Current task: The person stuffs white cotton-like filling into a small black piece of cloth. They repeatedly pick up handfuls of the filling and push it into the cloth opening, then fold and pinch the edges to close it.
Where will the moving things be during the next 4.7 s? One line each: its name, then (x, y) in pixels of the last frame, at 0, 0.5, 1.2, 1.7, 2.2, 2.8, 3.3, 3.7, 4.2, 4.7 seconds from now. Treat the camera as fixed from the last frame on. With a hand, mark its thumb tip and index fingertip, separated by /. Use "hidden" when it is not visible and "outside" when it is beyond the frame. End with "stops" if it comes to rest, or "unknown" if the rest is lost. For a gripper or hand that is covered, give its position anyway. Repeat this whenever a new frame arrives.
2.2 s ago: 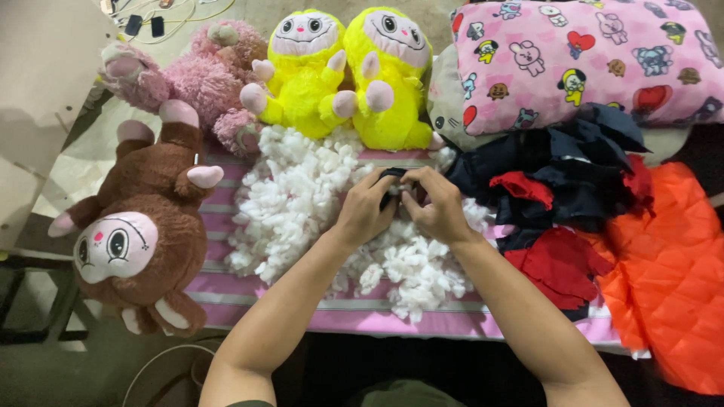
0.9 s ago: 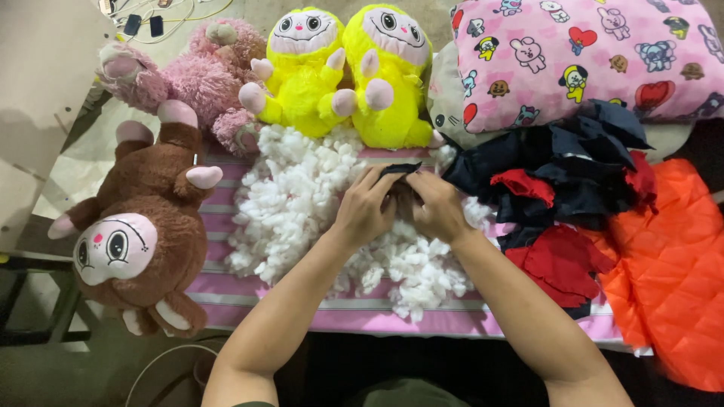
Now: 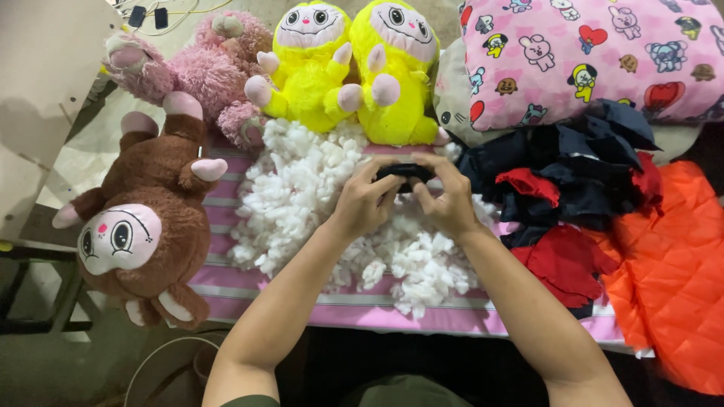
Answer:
small black cloth piece: (406, 174) (413, 178) (405, 172) (405, 176) (405, 178) (415, 166) (432, 154) (420, 165) (409, 173) (406, 176)
left hand: (396, 177)/(405, 181) (410, 191)/(406, 183) (397, 177)/(398, 164) (398, 176)/(405, 170) (394, 176)/(405, 174) (393, 176)/(396, 152) (408, 207)/(409, 199) (396, 176)/(402, 170) (398, 176)/(401, 175) (399, 172)/(404, 175)
right hand: (416, 180)/(414, 157) (428, 170)/(420, 165) (398, 187)/(403, 175) (392, 192)/(409, 182) (388, 195)/(402, 184) (404, 182)/(417, 174) (421, 167)/(435, 151) (416, 182)/(420, 170) (401, 193)/(401, 189) (401, 195)/(401, 190)

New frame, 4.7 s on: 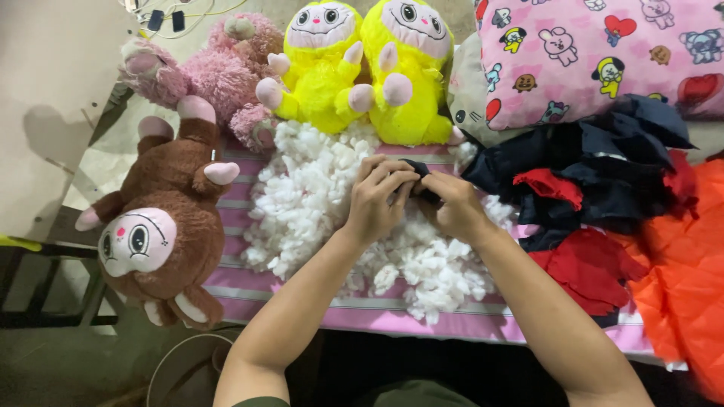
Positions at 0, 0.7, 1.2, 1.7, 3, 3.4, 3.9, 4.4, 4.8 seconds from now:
small black cloth piece: (419, 177) (418, 179) (420, 178) (422, 169) (437, 157) (433, 160) (422, 165) (411, 173) (416, 177)
white filling tuft: hidden hidden hidden hidden hidden (412, 193) (412, 181) (418, 184) (415, 172)
left hand: (410, 174)/(416, 178) (417, 191)/(420, 173) (410, 176)/(424, 171) (405, 173)/(405, 151) (423, 194)/(422, 186) (420, 190)/(421, 183) (411, 184)/(412, 171) (407, 174)/(409, 171) (413, 180)/(412, 174)
right hand: (414, 197)/(414, 192) (414, 196)/(414, 188) (407, 194)/(412, 186) (421, 190)/(426, 174) (435, 168)/(442, 164) (428, 173)/(438, 167) (419, 191)/(423, 175) (413, 194)/(416, 180) (418, 194)/(420, 173)

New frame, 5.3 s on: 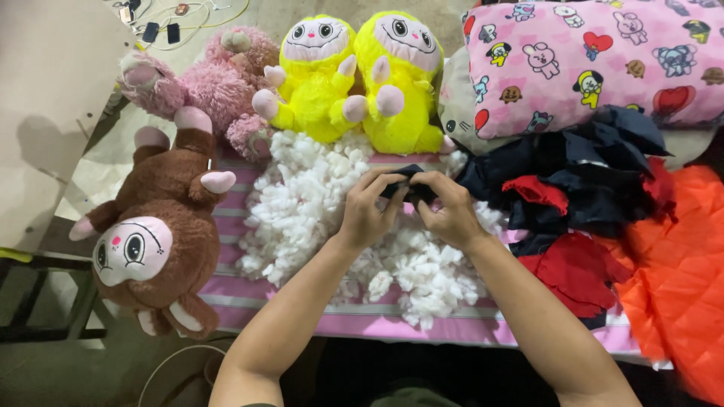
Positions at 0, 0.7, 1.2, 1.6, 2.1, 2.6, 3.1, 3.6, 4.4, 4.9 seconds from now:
small black cloth piece: (409, 183) (408, 187) (437, 159) (436, 160) (430, 164) (428, 168) (417, 174) (441, 158) (418, 173) (414, 182)
white filling tuft: hidden hidden hidden hidden hidden (408, 194) (402, 190) (420, 192) (410, 192) (394, 186)
left hand: (406, 186)/(406, 178) (407, 192)/(410, 178) (414, 211)/(413, 169) (420, 205)/(420, 195) (425, 223)/(416, 216) (410, 193)/(406, 190) (399, 188)/(396, 190) (406, 197)/(411, 188) (410, 193)/(415, 182) (394, 184)/(396, 182)
right hand: (418, 199)/(409, 183) (402, 201)/(406, 196) (437, 172)/(441, 171) (440, 170)/(440, 164) (433, 174)/(439, 170) (432, 179)/(439, 176) (408, 193)/(422, 176) (435, 170)/(444, 162) (418, 186)/(417, 180) (408, 198)/(409, 186)

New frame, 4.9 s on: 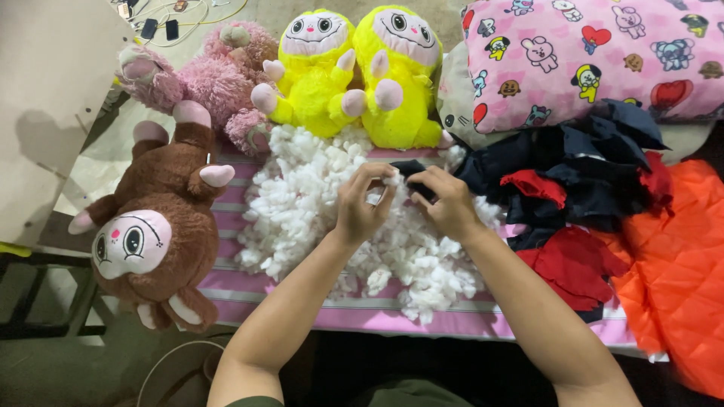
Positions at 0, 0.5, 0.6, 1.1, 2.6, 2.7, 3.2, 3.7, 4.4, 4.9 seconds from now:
small black cloth piece: (413, 176) (406, 178) (406, 175) (411, 176) (429, 173) (430, 173) (426, 170) (420, 176) (435, 163) (425, 170)
white filling tuft: (393, 180) (406, 175) (406, 173) hidden hidden hidden hidden hidden hidden hidden
white filling tuft: hidden hidden hidden hidden hidden (400, 203) (399, 190) (398, 186) (401, 177) (410, 183)
left hand: (393, 178)/(395, 175) (405, 179)/(399, 177) (412, 184)/(407, 176) (389, 178)/(404, 170) (410, 206)/(411, 168) (410, 211)/(412, 165) (394, 189)/(411, 176) (399, 185)/(405, 178) (391, 179)/(393, 177) (415, 190)/(404, 181)
right hand: (407, 192)/(408, 180) (410, 193)/(411, 173) (415, 193)/(409, 172) (420, 187)/(414, 179) (424, 186)/(427, 173) (425, 186)/(429, 172) (418, 181)/(426, 169) (408, 186)/(417, 177) (427, 171)/(436, 162) (416, 176)/(423, 172)

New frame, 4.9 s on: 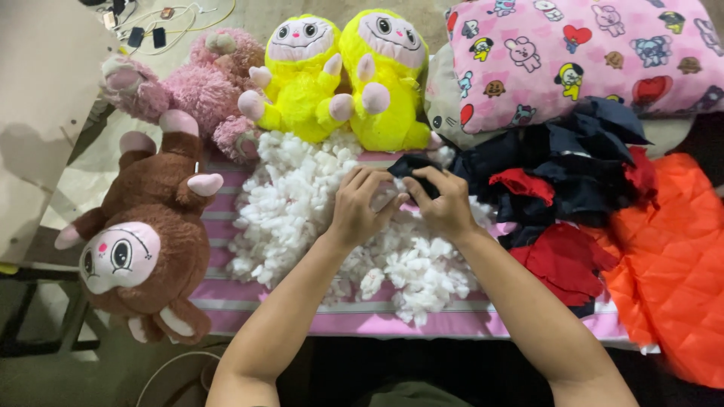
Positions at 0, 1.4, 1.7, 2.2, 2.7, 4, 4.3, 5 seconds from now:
small black cloth piece: (414, 172) (417, 165) (407, 179) (404, 189) (400, 187) (391, 181) stops
white filling tuft: (399, 185) (414, 170) (401, 186) (402, 187) (394, 179) (398, 187) hidden hidden
left hand: (404, 192)/(393, 183) (390, 182)/(399, 179) (397, 187)/(403, 183) (397, 187)/(397, 188) (390, 185)/(390, 176) (390, 181)/(390, 181) (387, 179)/(388, 180) (393, 185)/(393, 178)
right hand: (405, 178)/(412, 174) (415, 168)/(419, 168) (404, 180)/(399, 187) (388, 205)/(393, 197) (402, 198)/(396, 192) (399, 195)/(402, 188) (400, 197)/(394, 182) (400, 189)/(396, 172)

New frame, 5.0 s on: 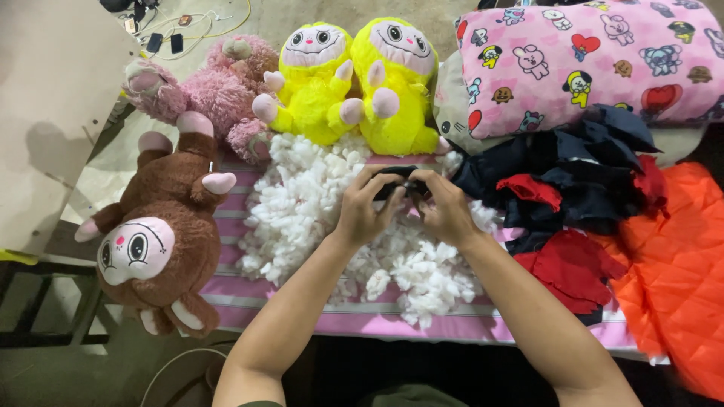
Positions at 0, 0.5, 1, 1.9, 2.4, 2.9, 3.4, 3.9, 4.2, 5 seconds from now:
small black cloth piece: (399, 181) (400, 182) (406, 182) (410, 188) (410, 178) (420, 169) (424, 165) (413, 172) (434, 156) (404, 184)
white filling tuft: hidden hidden hidden hidden hidden (391, 191) (398, 184) (406, 188) (418, 181) (401, 178)
left hand: (402, 188)/(402, 181) (401, 186)/(403, 184) (407, 198)/(403, 184) (409, 199)/(406, 190) (397, 184)/(397, 172) (383, 195)/(385, 188) (392, 188)/(394, 185) (402, 194)/(401, 190) (401, 197)/(399, 198) (392, 179)/(394, 177)
right hand: (409, 193)/(405, 176) (409, 193)/(408, 185) (417, 194)/(414, 187) (419, 194)/(417, 188) (411, 191)/(419, 186) (426, 185)/(430, 179) (425, 178)/(429, 172) (411, 181)/(417, 182) (438, 165)/(444, 168) (412, 188)/(410, 188)

